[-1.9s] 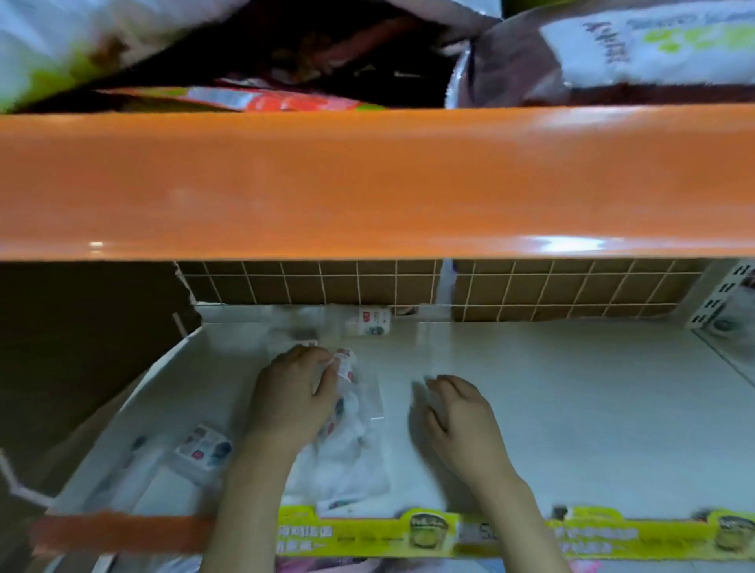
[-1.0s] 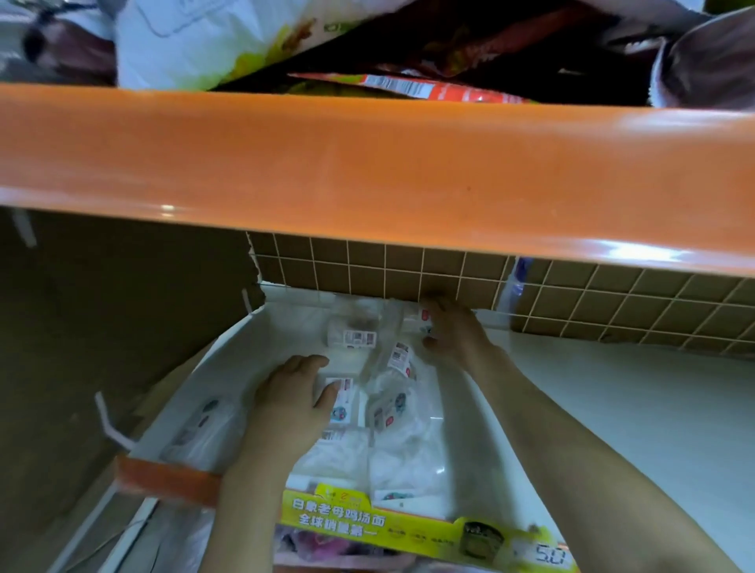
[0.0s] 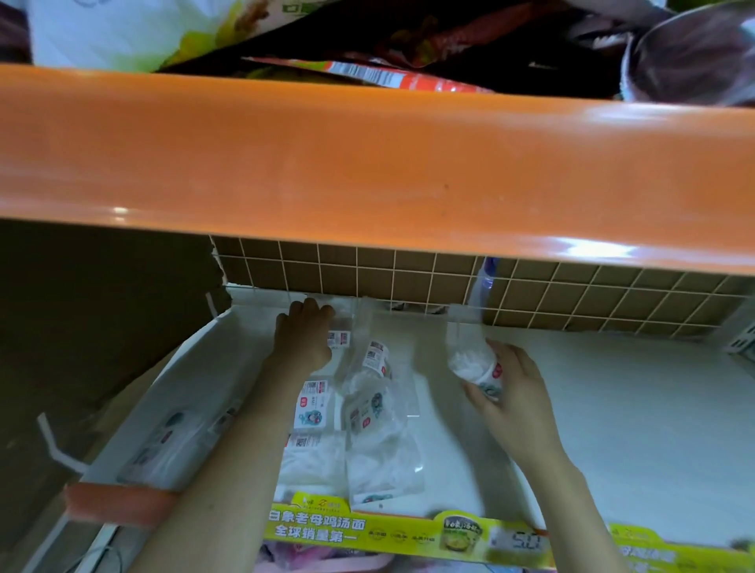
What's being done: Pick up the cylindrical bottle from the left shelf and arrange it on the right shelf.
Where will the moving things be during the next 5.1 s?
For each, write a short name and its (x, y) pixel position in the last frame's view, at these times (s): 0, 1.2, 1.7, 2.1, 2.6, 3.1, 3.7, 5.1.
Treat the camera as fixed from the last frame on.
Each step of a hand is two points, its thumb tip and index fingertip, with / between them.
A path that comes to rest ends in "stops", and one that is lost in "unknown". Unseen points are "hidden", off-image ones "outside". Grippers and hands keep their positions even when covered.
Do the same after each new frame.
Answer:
clear cylindrical bottle with white label: (478, 367) outside outside outside outside outside outside outside
clear cylindrical bottle with white label: (330, 338) (592, 415) (708, 454) (702, 438) outside outside outside outside
left hand: (323, 342)/(327, 308) (622, 426)/(582, 366) (736, 468)/(700, 402) (731, 443)/(680, 380) outside outside outside outside
right hand: (464, 380)/(481, 344) (741, 453)/(747, 413) outside outside outside outside outside outside

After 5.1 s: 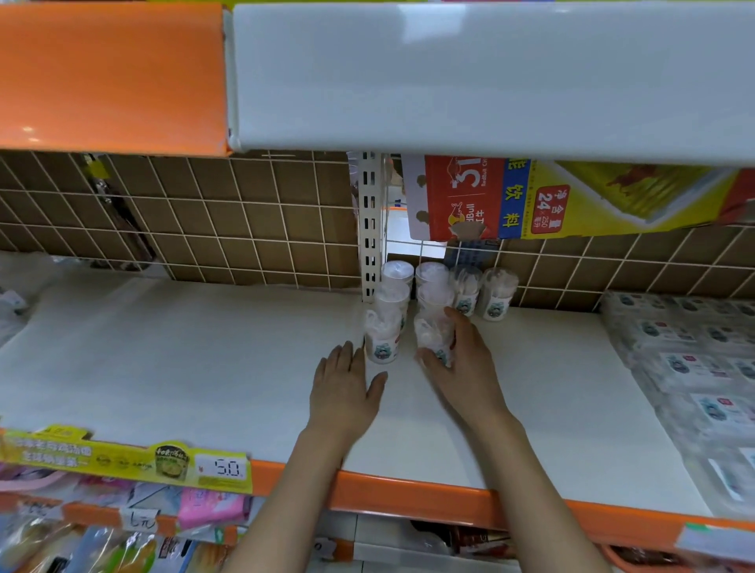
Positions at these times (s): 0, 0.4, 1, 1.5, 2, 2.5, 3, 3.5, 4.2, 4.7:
left hand: (381, 368)/(359, 338) (334, 379)/(325, 350) (173, 372)/(176, 357) (126, 372)/(130, 382) (7, 329)/(21, 336) outside outside outside outside outside
right hand: (421, 346)/(443, 304) (420, 353)/(448, 313) (256, 379)/(275, 349) (196, 369)/(218, 353) (113, 356)/(143, 337) outside/(13, 324) (5, 347)/(26, 312) outside/(19, 310) outside/(29, 300) (16, 323)/(30, 299)

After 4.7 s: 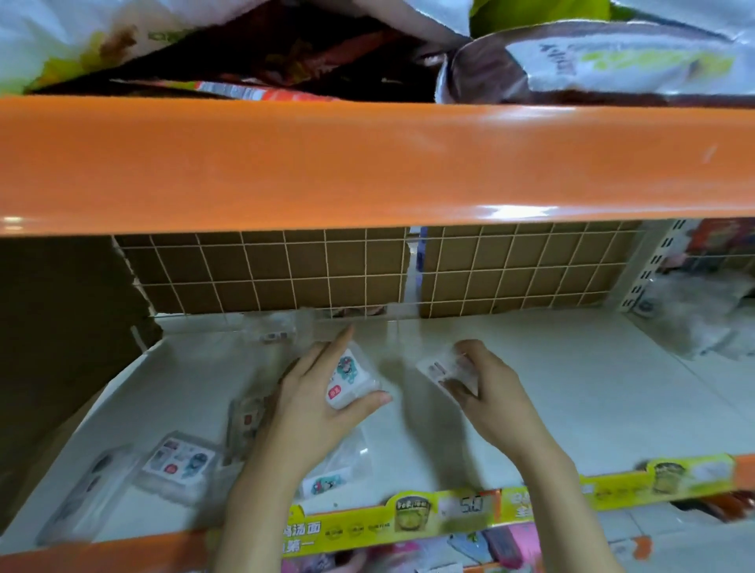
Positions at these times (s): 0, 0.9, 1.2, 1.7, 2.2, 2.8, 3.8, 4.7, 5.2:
clear rectangular plastic box: (349, 378) (580, 396) (566, 412) (572, 383) (696, 379) outside outside outside outside
clear rectangular plastic box: (448, 373) (702, 396) (709, 394) (710, 382) outside outside outside outside outside
left hand: (397, 403)/(355, 319) (633, 406)/(602, 336) (608, 432)/(586, 354) (637, 423)/(608, 334) outside/(727, 344) outside outside outside outside
right hand: (446, 379)/(449, 352) (687, 415)/(713, 370) (681, 407)/(713, 355) (685, 421)/(704, 336) outside outside outside outside outside

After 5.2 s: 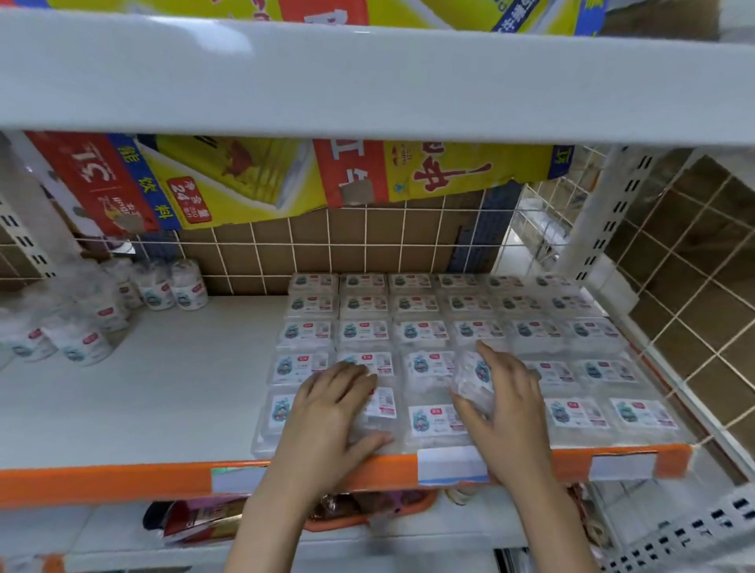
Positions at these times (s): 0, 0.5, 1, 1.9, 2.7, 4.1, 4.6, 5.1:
clear rectangular plastic box: (475, 378) (467, 393) (450, 405) (441, 412) (419, 409) hidden hidden hidden
left hand: (392, 432)/(377, 383) (404, 442)/(385, 370) (255, 373)/(242, 378) (259, 384)/(253, 369) (255, 390)/(247, 392) outside/(0, 400) outside outside
right hand: (458, 399)/(477, 345) (441, 411)/(464, 358) (428, 424)/(445, 368) (417, 416)/(421, 379) (364, 375)/(374, 355) (30, 397)/(65, 375) outside outside

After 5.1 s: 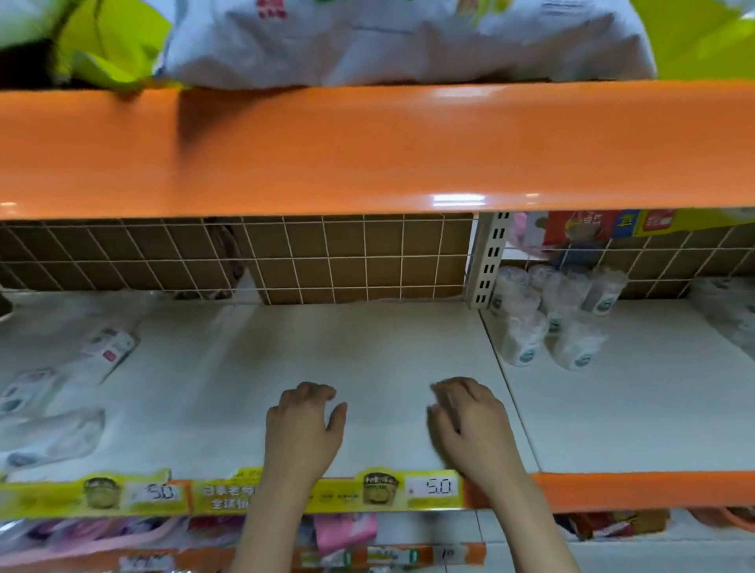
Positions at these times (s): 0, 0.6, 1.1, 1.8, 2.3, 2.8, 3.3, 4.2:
clear cylindrical bottle with white label: hidden (94, 309) (94, 309) (94, 309) (102, 306) (80, 308) outside (206, 393)
clear cylindrical bottle with white label: (101, 356) (101, 356) (101, 356) (101, 356) (101, 356) (101, 356) (103, 343) (306, 406)
left hand: (340, 418)/(332, 415) (135, 387)/(145, 389) (92, 400)/(109, 395) (2, 355)/(12, 338) (102, 315)/(108, 285) (69, 322)/(84, 286) outside (216, 399)/(212, 344)
right hand: (437, 406)/(434, 394) (241, 402)/(253, 389) (193, 409)/(217, 397) (95, 376)/(127, 361) (159, 386)/(172, 364) (94, 355)/(125, 336) (66, 356)/(130, 341) (303, 430)/(317, 378)

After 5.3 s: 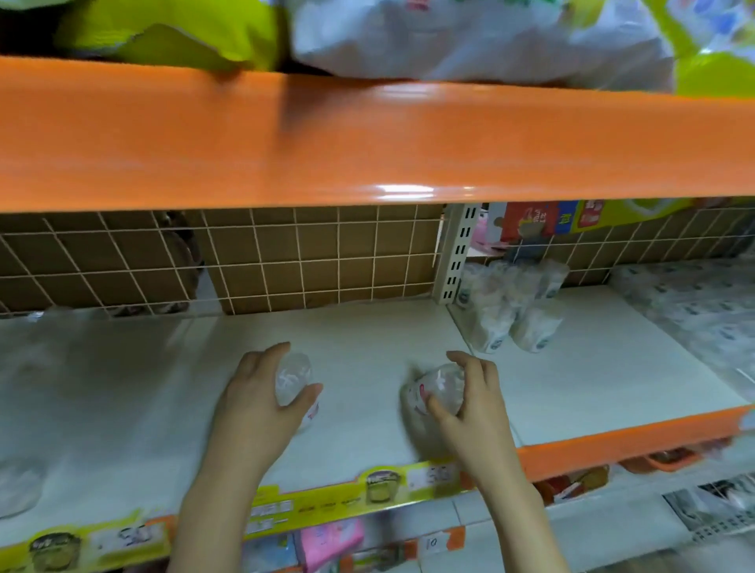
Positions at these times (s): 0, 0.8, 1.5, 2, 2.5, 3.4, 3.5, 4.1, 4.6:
clear cylindrical bottle with white label: (295, 388) (526, 344) (517, 361) (517, 361) (517, 361) (517, 361) (517, 361) hidden hidden
clear cylindrical bottle with white label: (436, 391) (589, 370) (549, 356) (553, 355) (550, 359) (550, 359) (550, 359) hidden hidden
left hand: (315, 388)/(288, 346) (550, 354)/(529, 315) (475, 377)/(438, 360) (460, 397)/(439, 387) (375, 387)/(354, 382) (170, 419)/(166, 423) (170, 420)/(165, 424) outside outside
right hand: (424, 394)/(442, 353) (595, 375)/(593, 342) (558, 354)/(545, 331) (562, 366)/(550, 329) (475, 354)/(460, 337) (275, 404)/(279, 396) (272, 402)/(277, 395) (94, 405)/(113, 387) (42, 419)/(72, 397)

